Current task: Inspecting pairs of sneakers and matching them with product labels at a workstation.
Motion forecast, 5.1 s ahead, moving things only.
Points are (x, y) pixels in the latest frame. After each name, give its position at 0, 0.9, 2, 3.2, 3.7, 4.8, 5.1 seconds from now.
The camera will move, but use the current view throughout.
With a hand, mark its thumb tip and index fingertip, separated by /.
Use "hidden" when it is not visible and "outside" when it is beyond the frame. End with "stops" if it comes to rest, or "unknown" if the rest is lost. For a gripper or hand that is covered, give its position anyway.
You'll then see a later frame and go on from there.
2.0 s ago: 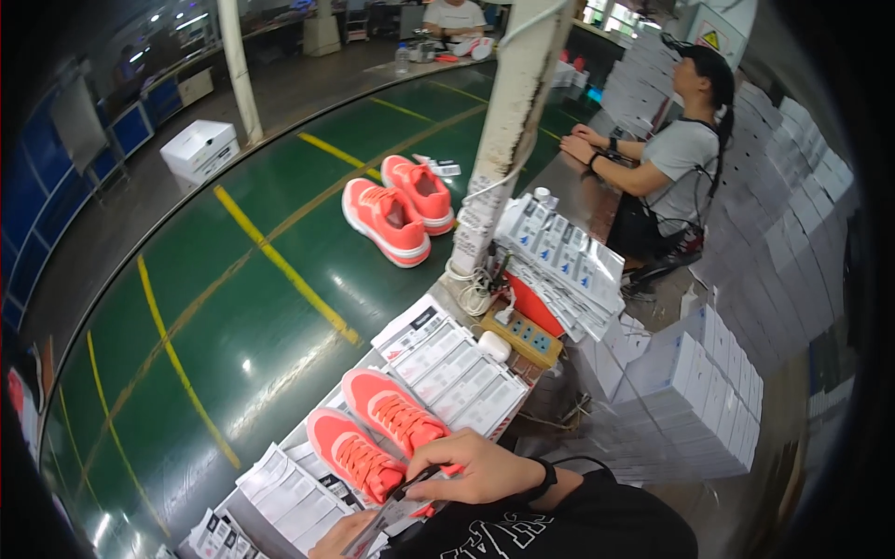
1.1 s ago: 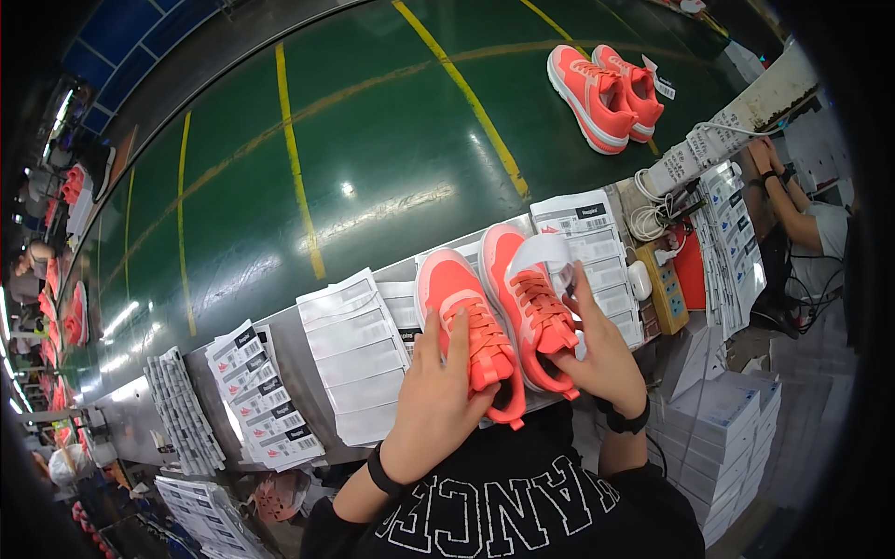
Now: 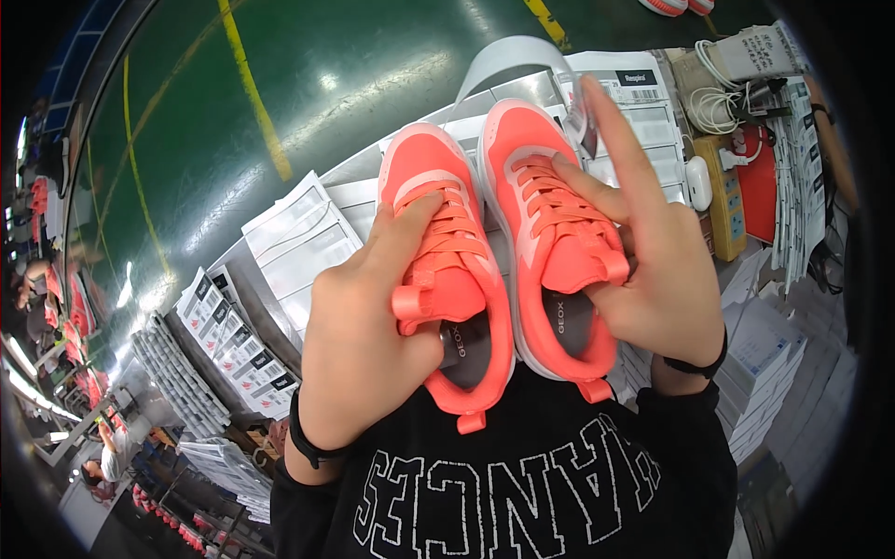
coral sneaker with white sole: (441, 266) (444, 246) (404, 398) (315, 351) (257, 35) outside outside
coral sneaker with white sole: (552, 238) (557, 219) (683, 249) (615, 230) outside outside outside
barcode label strip: (529, 53) (643, 172) (795, 223) hidden hidden outside hidden
translucent label backing sheet: (302, 254) (302, 254) (302, 254) (302, 254) (302, 254) (341, 289) (323, 286)
left hand: (414, 313)/(431, 203) (442, 351)/(400, 242) (370, 417)/(351, 318) (478, 271)/(451, 135) (239, 130)/(240, 67) (336, 316)/(295, 318) (311, 320)/(279, 314)
right hand: (584, 255)/(594, 88) (597, 276)/(671, 172) (726, 317)/(791, 255) (733, 325)/(731, 250) (564, 17)/outside outside (481, 35)/outside

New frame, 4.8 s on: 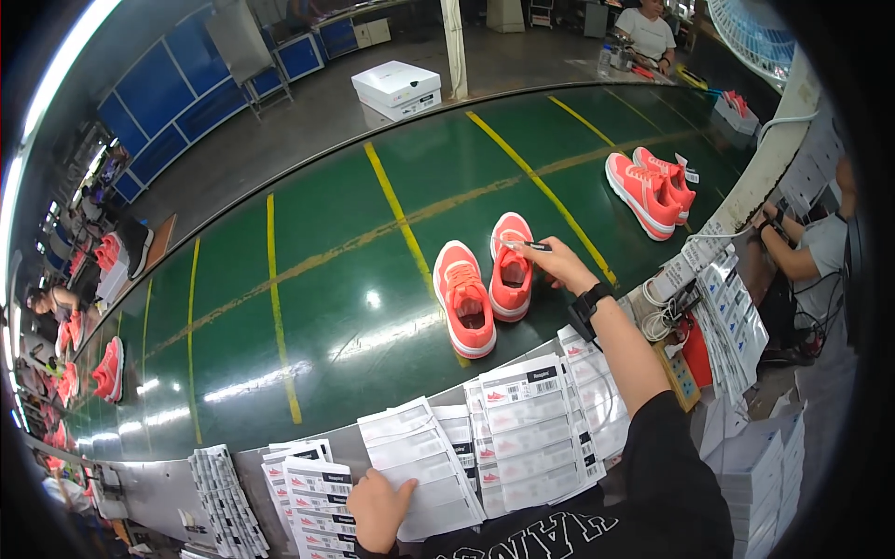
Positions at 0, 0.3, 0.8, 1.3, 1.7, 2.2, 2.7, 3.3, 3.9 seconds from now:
barcode label strip: (526, 246) (559, 260) stops
translucent label backing sheet: (420, 468) (418, 460) (508, 450) (502, 473) (506, 501) (501, 484) (486, 480) (498, 474) (522, 448)
left hand: (411, 486)/(379, 483) (405, 480)/(378, 474) (442, 465)/(426, 431) (444, 460)/(440, 452) (467, 450)/(462, 455) (452, 448)/(451, 450) (463, 491)/(440, 463) (457, 489)/(441, 458) (480, 465)/(468, 442)
right hand: (525, 252)/(541, 259) (529, 329)/(534, 300) (549, 480)/(535, 439) (554, 472)/(558, 438) (494, 456)/(495, 448) (520, 515)/(512, 513) (538, 483)/(542, 467) (572, 463)/(569, 456) (601, 444)/(598, 437)

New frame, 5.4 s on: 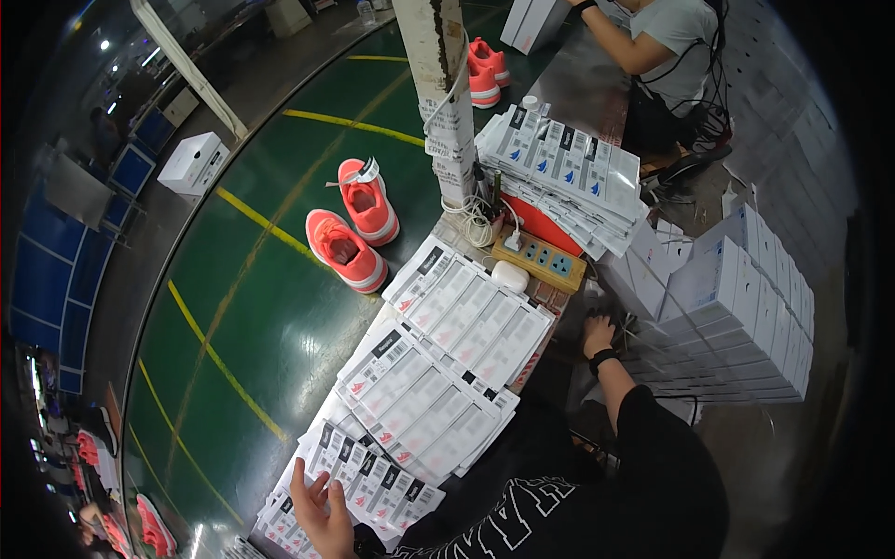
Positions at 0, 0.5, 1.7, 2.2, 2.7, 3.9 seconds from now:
left hand: (332, 486)/(299, 465) outside/(327, 550) unknown
right hand: (587, 335)/(588, 323) (642, 466)/(587, 472) (808, 252)/(817, 268) unknown

